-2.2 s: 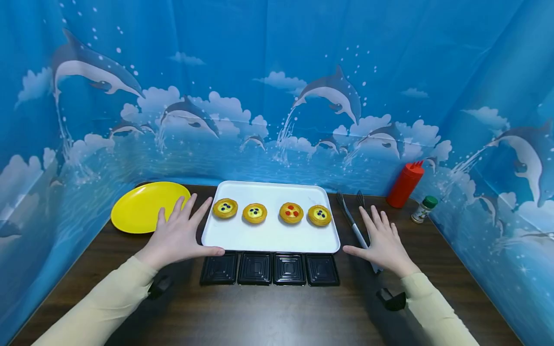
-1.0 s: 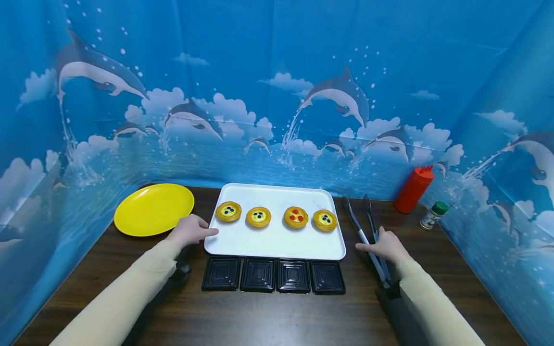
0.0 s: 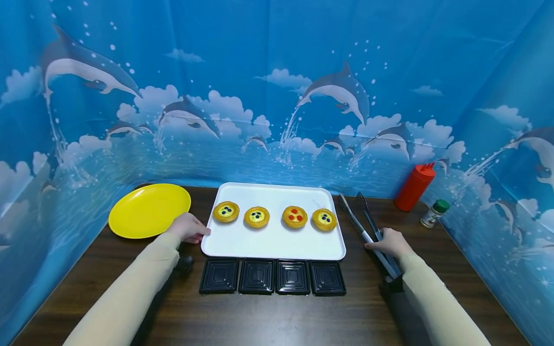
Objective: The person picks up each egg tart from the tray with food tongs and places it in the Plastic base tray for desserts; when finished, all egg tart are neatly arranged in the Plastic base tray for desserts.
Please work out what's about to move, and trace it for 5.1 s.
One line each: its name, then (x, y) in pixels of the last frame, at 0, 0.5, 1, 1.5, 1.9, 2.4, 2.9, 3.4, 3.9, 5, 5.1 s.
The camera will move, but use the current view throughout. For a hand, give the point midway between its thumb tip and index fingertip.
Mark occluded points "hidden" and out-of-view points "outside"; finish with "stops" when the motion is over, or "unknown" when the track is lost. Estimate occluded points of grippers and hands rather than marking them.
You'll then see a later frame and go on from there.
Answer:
metal food tongs: (370, 235) (376, 230) (380, 226) (367, 242) (362, 244) (357, 240) (361, 242) (378, 264) (379, 294) (377, 301) (377, 301)
blueberry egg tart: (325, 219) (325, 219) (325, 219) (325, 219) (325, 219) (325, 219) (326, 218) (334, 234) (329, 265) (327, 273) (327, 273)
right hand: (368, 243) (375, 238) (384, 238) (374, 254) (368, 254) (363, 251) (368, 253) (385, 275) (390, 307) (387, 311) (388, 311)

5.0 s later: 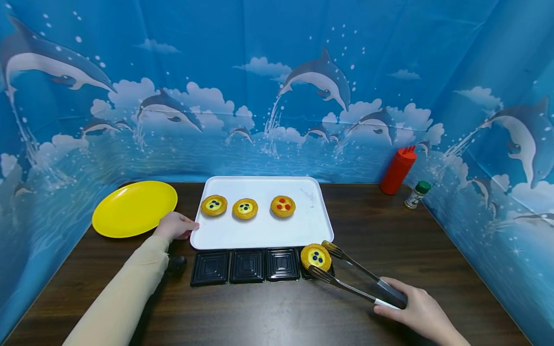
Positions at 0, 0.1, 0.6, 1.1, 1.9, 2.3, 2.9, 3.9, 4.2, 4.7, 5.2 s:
metal food tongs: (362, 283) (362, 283) (362, 274) (349, 251) (328, 230) (322, 225) (314, 219) (316, 222) (321, 230) (326, 243) (328, 257)
egg tart with red berries: (283, 206) (283, 206) (283, 206) (283, 206) (283, 206) (283, 206) (282, 205) (284, 208) (286, 215) (289, 226) (286, 240)
right hand: (373, 291) (374, 292) (374, 284) (359, 261) (336, 237) (328, 231) (320, 227) (323, 230) (328, 237) (335, 250) (335, 264)

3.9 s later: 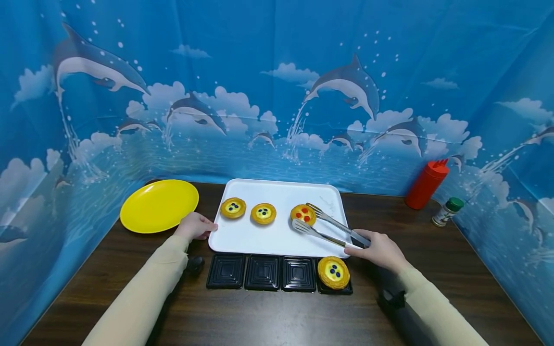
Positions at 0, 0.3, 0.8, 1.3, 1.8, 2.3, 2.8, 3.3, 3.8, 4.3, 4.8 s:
metal food tongs: (336, 232) (341, 240) (346, 255) (347, 270) (349, 279) stops
egg tart with red berries: (303, 215) (305, 223) (308, 234) (304, 249) (304, 259) (302, 264) (300, 265) (299, 270) stops
right hand: (343, 241) (348, 248) (355, 263) (355, 278) (356, 286) stops

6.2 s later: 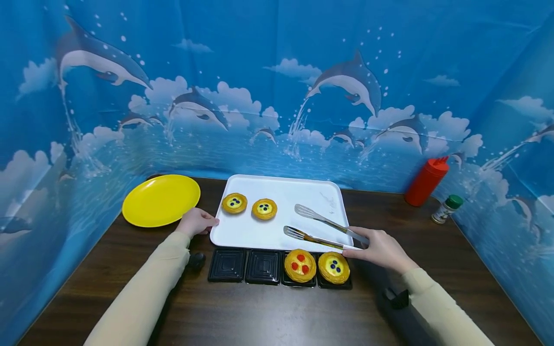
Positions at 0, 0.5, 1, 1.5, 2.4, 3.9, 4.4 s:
metal food tongs: (332, 234) (318, 222) (308, 218) (300, 215) (306, 217) (316, 267) (314, 272)
blueberry egg tart: (264, 209) (264, 209) (264, 209) (264, 209) (267, 208) (266, 255) (264, 261)
right hand: (340, 240) (324, 228) (315, 223) (306, 219) (313, 223) (323, 272) (321, 276)

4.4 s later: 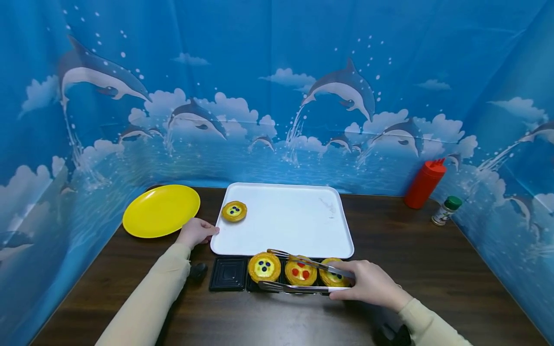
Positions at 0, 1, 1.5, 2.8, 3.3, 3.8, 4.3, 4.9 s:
metal food tongs: (314, 277) (314, 277) (317, 276) (305, 234) (296, 222) (286, 215) (277, 214) (270, 214)
right hand: (322, 281) (322, 281) (325, 278) (311, 238) (301, 227) (289, 219) (279, 218) (272, 217)

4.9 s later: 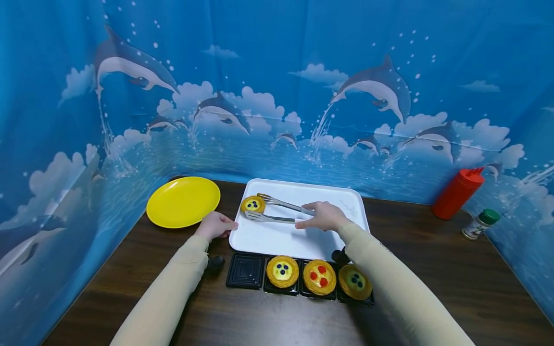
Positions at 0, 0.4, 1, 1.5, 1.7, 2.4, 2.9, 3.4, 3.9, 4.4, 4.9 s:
metal food tongs: (291, 213) (294, 215) (305, 231) (302, 249) (298, 258) (298, 271) (298, 273) (299, 271) (319, 262) (347, 240) (375, 240)
blueberry egg tart: (253, 206) (254, 205) (259, 221) (252, 238) (247, 249) (246, 263) stops
right hand: (293, 217) (298, 219) (309, 236) (307, 254) (304, 263) (303, 273) (301, 275) (304, 274) (323, 268) (351, 254) (379, 256)

